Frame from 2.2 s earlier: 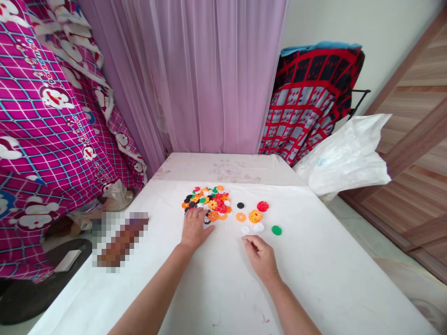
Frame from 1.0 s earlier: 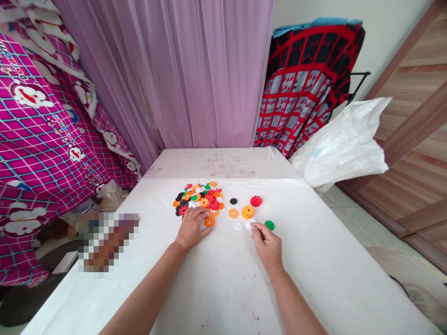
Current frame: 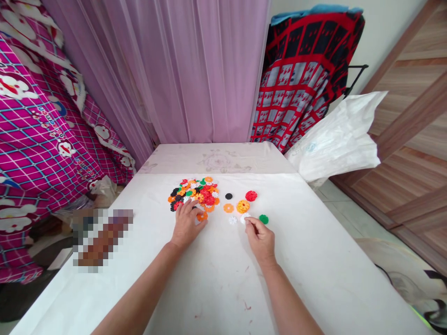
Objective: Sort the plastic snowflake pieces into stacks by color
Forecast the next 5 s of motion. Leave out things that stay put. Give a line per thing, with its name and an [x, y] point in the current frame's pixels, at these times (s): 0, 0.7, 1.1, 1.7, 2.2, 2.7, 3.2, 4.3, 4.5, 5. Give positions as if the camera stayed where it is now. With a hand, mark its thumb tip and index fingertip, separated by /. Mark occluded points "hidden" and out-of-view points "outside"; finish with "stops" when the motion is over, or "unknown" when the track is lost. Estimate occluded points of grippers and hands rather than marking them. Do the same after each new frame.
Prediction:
orange snowflake piece: [202, 216] [204, 219] [219, 206] [229, 207] stops
left hand: [204, 220]/[203, 216] [205, 221]/[203, 216] [218, 207]/[218, 206] [226, 204]/[226, 207] [223, 204]/[224, 203] [228, 212]/[229, 202] [231, 211]/[230, 204] [170, 220]/[168, 211] [174, 218]/[170, 208] [171, 212]/[174, 206]
right hand: [248, 222]/[245, 221] [248, 222]/[244, 222] [248, 221]/[244, 221] [247, 222]/[243, 222] [247, 222]/[242, 222] [240, 225]/[236, 225] [241, 225]/[236, 226] [235, 229]/[231, 230] [228, 228]/[224, 228] [203, 205]/[201, 198]

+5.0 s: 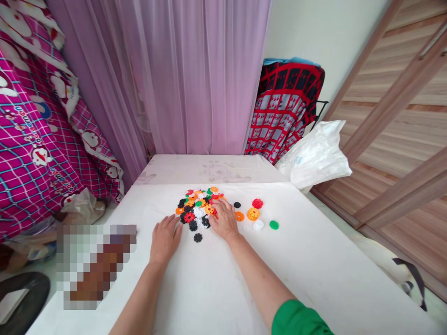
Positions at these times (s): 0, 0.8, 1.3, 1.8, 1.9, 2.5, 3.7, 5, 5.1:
yellow-orange snowflake piece: [210, 209] [241, 213] [240, 215] [253, 214] stops
red snowflake piece: hidden [213, 212] [213, 212] [213, 212] [213, 212] [213, 213] [213, 212] [222, 231] [222, 232]
right hand: [213, 216]/[210, 208] [240, 216]/[242, 210] [242, 218]/[242, 212] [235, 222]/[233, 224] [231, 224]/[228, 227] [214, 216]/[214, 210] [215, 217]/[212, 207] [224, 235]/[224, 223] [224, 231]/[223, 222]

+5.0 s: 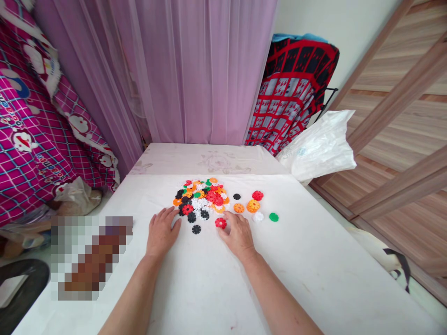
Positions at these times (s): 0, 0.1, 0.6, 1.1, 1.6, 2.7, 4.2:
red snowflake piece: [219, 201] [219, 201] [219, 200] [220, 200] [222, 200] [220, 223] [219, 225]
right hand: [223, 226]/[222, 214] [222, 223]/[222, 214] [218, 204]/[222, 197] [218, 204]/[222, 194] [220, 205]/[224, 193] [223, 229]/[221, 214] [221, 210]/[224, 204]

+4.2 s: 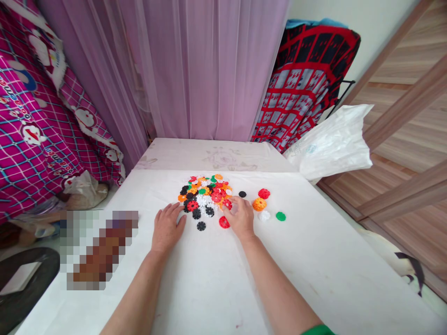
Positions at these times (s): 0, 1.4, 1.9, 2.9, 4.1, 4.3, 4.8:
red snowflake piece: [224, 223] [260, 195] [266, 193] hidden hidden hidden hidden
red snowflake piece: [224, 221] [260, 193] [266, 191] hidden hidden hidden hidden
red snowflake piece: [228, 204] [260, 193] [266, 190] stops
white snowflake piece: hidden [226, 203] [226, 203] [226, 203] [217, 217] stops
right hand: [226, 207]/[229, 201] [255, 198]/[262, 189] [265, 193]/[270, 184] [229, 211]/[228, 203] [227, 212]/[228, 202] [228, 212]/[227, 202] [223, 211]/[226, 199]

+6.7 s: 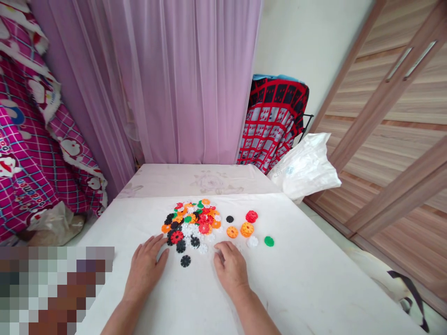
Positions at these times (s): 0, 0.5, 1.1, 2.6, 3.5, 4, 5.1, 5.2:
white snowflake piece: [203, 249] [203, 249] [203, 249] [203, 249] [240, 246] [240, 244] hidden hidden
left hand: [164, 249]/[167, 240] [164, 248]/[168, 239] [156, 258]/[158, 247] [163, 257]/[168, 248] [161, 264]/[164, 256] [164, 265]/[167, 258] [164, 254]/[170, 248] [165, 254]/[170, 248]
right hand: [220, 255]/[214, 250] [220, 255]/[214, 255] [220, 257]/[213, 256] [218, 255]/[215, 253] [239, 252]/[240, 245] [243, 249]/[242, 242] [225, 233]/[225, 226] [232, 233]/[231, 225]

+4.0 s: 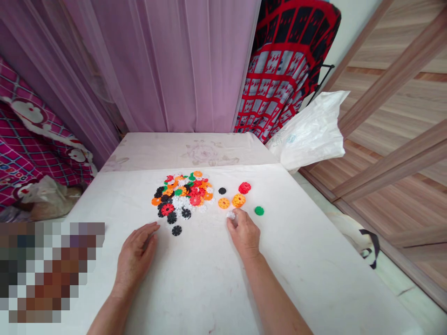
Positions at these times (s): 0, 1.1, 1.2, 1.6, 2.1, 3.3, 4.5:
white snowflake piece: hidden [214, 204] [221, 204] [237, 210] [232, 214] stops
white snowflake piece: hidden hidden hidden [211, 192] [211, 192] [213, 186] [231, 207]
left hand: [155, 235]/[159, 228] [155, 226]/[161, 219] stops
right hand: [233, 218]/[233, 212] [216, 204]/[217, 197] [223, 204]/[223, 197] [238, 216]/[233, 207] [236, 217]/[231, 208] [215, 192]/[213, 186] [234, 210]/[227, 207]

